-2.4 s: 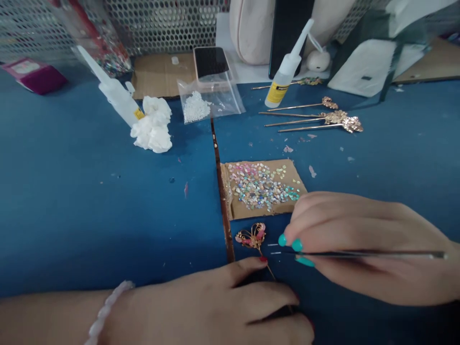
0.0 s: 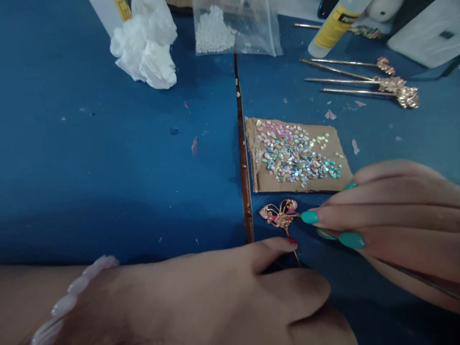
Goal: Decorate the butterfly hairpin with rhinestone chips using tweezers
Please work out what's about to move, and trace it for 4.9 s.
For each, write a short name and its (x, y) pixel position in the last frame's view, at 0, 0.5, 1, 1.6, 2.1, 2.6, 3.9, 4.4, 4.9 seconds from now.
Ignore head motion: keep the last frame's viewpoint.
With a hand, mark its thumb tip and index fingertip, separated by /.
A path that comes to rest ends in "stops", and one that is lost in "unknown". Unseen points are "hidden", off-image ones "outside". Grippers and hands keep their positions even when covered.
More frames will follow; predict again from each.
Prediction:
metal tweezers: hidden (420, 222) outside (407, 85) (394, 93) (391, 92) (436, 75) (436, 76) (397, 76)

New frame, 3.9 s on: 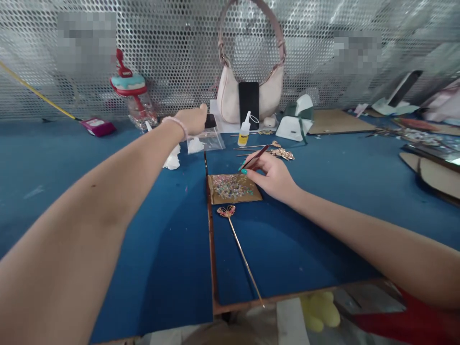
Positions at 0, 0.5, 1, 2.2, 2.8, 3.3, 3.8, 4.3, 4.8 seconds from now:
metal tweezers: (253, 159) (251, 160) (245, 160) (241, 164) stops
left hand: (213, 125)/(211, 117) (199, 161)/(197, 151) (208, 191)/(211, 178) (208, 201)/(213, 173) (208, 202)/(214, 177) stops
right hand: (244, 172)/(245, 165) (243, 174)/(243, 167) (238, 173)/(237, 166) (237, 174)/(234, 172) stops

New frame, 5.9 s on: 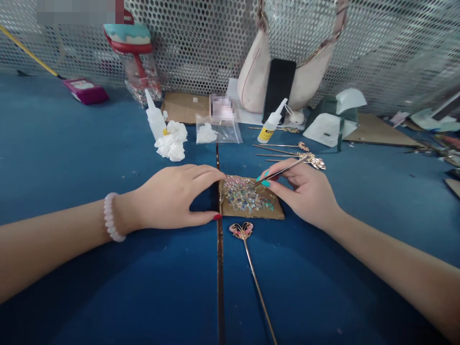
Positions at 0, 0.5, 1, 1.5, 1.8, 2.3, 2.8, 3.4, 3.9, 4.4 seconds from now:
metal tweezers: (278, 172) (286, 165) (287, 162) (286, 162) (286, 163) (286, 162) (284, 163) (283, 165) stops
right hand: (265, 182)/(265, 178) (270, 176)/(271, 172) (270, 176)/(271, 174) (271, 175)/(272, 171) (271, 177)/(270, 172) (272, 176)/(271, 172) (272, 176)/(271, 173) (270, 177)/(269, 174) stops

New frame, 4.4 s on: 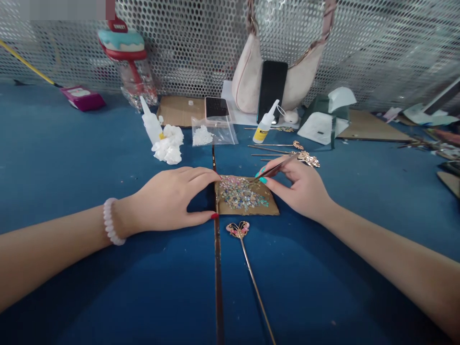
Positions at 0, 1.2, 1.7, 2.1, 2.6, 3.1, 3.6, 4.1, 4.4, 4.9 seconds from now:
metal tweezers: (277, 166) (276, 167) (276, 168) (278, 168) (277, 169) (280, 165) (275, 168) (259, 155) (260, 155) (258, 160)
left hand: (213, 209)/(219, 180) (213, 210)/(220, 180) (213, 210)/(220, 180) (213, 210)/(220, 180) (212, 210)/(220, 180) (212, 202)/(220, 179) (227, 288)/(246, 270) (231, 287)/(247, 271) (229, 271)/(243, 268) (232, 264)/(243, 265)
right hand: (265, 179)/(262, 176) (265, 179)/(262, 176) (265, 178)/(262, 175) (266, 178)/(265, 175) (266, 179)/(264, 175) (266, 176)/(265, 173) (264, 176)/(261, 175) (251, 166)/(249, 163) (251, 166)/(250, 161) (250, 170)/(247, 167)

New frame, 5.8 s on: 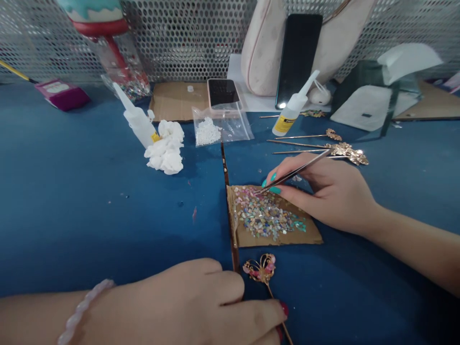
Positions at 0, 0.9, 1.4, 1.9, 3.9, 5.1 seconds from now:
left hand: outside/(280, 332) outside/(281, 329) outside/(279, 326) (254, 341)/(267, 331) unknown

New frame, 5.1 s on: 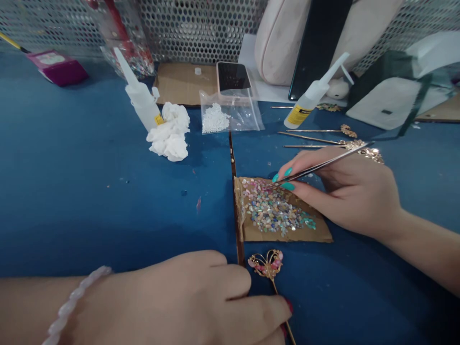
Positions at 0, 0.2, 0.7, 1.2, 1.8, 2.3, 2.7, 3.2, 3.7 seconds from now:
metal tweezers: (320, 166) (321, 165) (388, 209) (382, 292) (367, 274) (359, 270) (355, 272) stops
left hand: outside/(281, 340) outside/(278, 339) outside/(280, 336) outside/(273, 338) outside outside outside (252, 344)/(276, 344) outside
right hand: (290, 182)/(286, 178) (292, 181)/(288, 176) (316, 216)/(318, 216) (318, 267)/(314, 288) (315, 262)/(314, 277) (308, 257)/(307, 274) (309, 261)/(304, 271) stops

